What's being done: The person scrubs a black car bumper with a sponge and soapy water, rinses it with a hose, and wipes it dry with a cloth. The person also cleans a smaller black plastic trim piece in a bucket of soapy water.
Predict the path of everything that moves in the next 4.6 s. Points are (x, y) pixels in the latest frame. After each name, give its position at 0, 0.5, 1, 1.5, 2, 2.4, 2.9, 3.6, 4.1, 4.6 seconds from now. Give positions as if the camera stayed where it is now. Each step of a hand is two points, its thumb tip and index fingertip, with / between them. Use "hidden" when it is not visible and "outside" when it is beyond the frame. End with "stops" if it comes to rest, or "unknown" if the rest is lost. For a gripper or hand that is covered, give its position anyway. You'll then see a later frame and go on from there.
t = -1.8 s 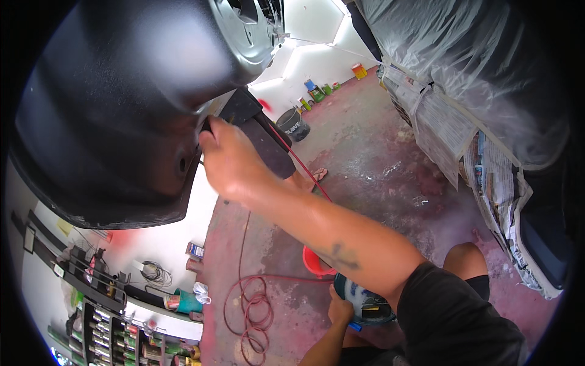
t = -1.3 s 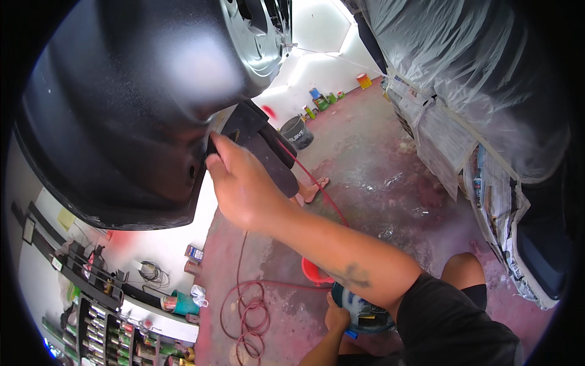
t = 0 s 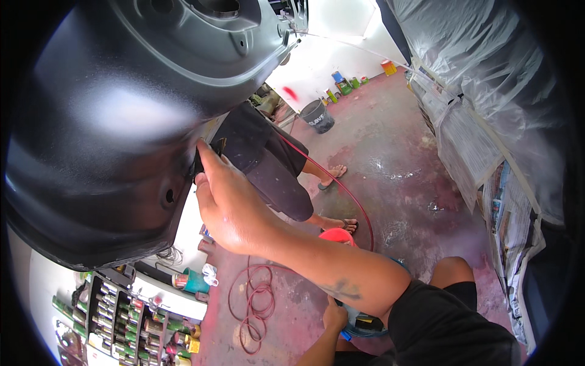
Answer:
black sanding sponge: (199, 159) (204, 156) (198, 160) (208, 155) (209, 153) (242, 159) (206, 190) (246, 137) (224, 137) (216, 134)
right hand: (203, 172)/(206, 140) (208, 174)/(209, 146) (203, 169)/(202, 142) (208, 169)/(209, 141) (211, 172)/(210, 143) (241, 173)/(251, 126) (216, 206)/(220, 142) (243, 152)/(244, 123) (218, 147)/(223, 116) (219, 153)/(220, 128)

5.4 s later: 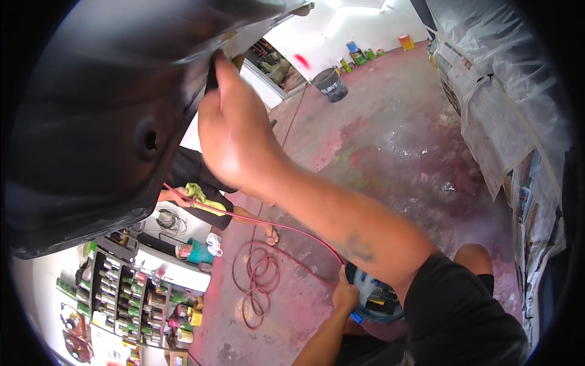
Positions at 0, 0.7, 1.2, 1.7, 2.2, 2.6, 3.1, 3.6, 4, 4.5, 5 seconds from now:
black sanding sponge: (213, 73) (235, 42) (235, 41) (221, 56) (354, 262) hidden hidden hidden hidden hidden hidden
left hand: (351, 286)/(339, 268) (355, 284)/(344, 265) (353, 286)/(342, 266) (350, 286)/(338, 267) (353, 285)/(340, 267) (323, 249)/(316, 240) (233, 129)/(201, 71) (237, 122)/(213, 65) (322, 233)/(305, 202) (358, 270)/(344, 255) (353, 270)/(347, 257)
right hand: (213, 95)/(215, 61) (231, 59)/(222, 53) (232, 55)/(227, 44) (224, 68)/(220, 54) (354, 264)/(350, 241) (383, 267)/(380, 264) (381, 273)/(379, 270) (381, 269)/(380, 269) (379, 276)/(374, 274) (380, 273)/(378, 270) (375, 260)/(377, 254)

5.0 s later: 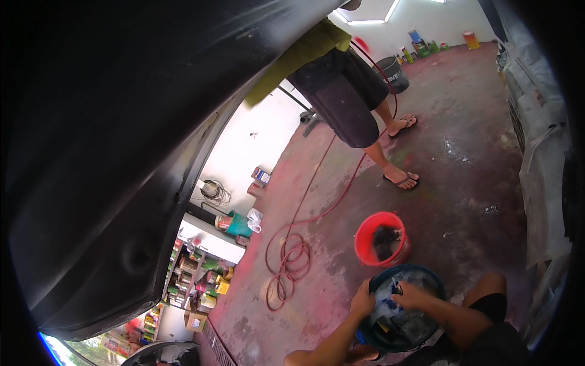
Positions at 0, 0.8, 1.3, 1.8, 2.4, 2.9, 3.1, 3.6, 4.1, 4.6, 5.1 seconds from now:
black sanding sponge: hidden (377, 262) (361, 239) hidden hidden hidden hidden hidden (289, 90) (337, 142) (280, 73)
right hand: (393, 292)/(398, 286) (378, 269)/(377, 261) (354, 246)/(350, 239) (277, 107)/(241, 103) (244, 121)/(229, 122) (249, 116)/(235, 115) (226, 153)/(216, 149) (262, 105)/(248, 109) (280, 85)/(267, 84) (329, 118)/(335, 112) (262, 67)/(262, 54)

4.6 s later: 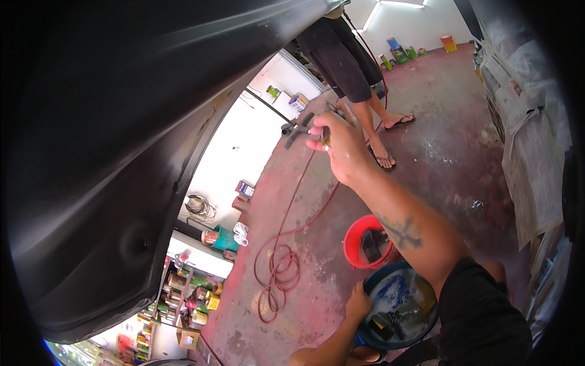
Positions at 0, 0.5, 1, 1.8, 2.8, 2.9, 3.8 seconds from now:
black sanding sponge: (324, 136) (271, 67) (290, 54) hidden hidden hidden hidden
dark blue bucket: (398, 306) (398, 306) (398, 306) (401, 304) (403, 301) (401, 301) (385, 305)
left hand: (367, 294)/(363, 281) (366, 292)/(365, 279) (367, 292)/(365, 279) (365, 292)/(359, 281) (385, 265)/(385, 255) (385, 266)/(384, 257) (363, 284)/(362, 273)
right hand: (316, 113)/(321, 108) (254, 61)/(254, 49) (285, 59)/(283, 47) (394, 310)/(386, 305) (401, 284)/(400, 279) (400, 286)/(401, 280) (402, 299)/(404, 289)

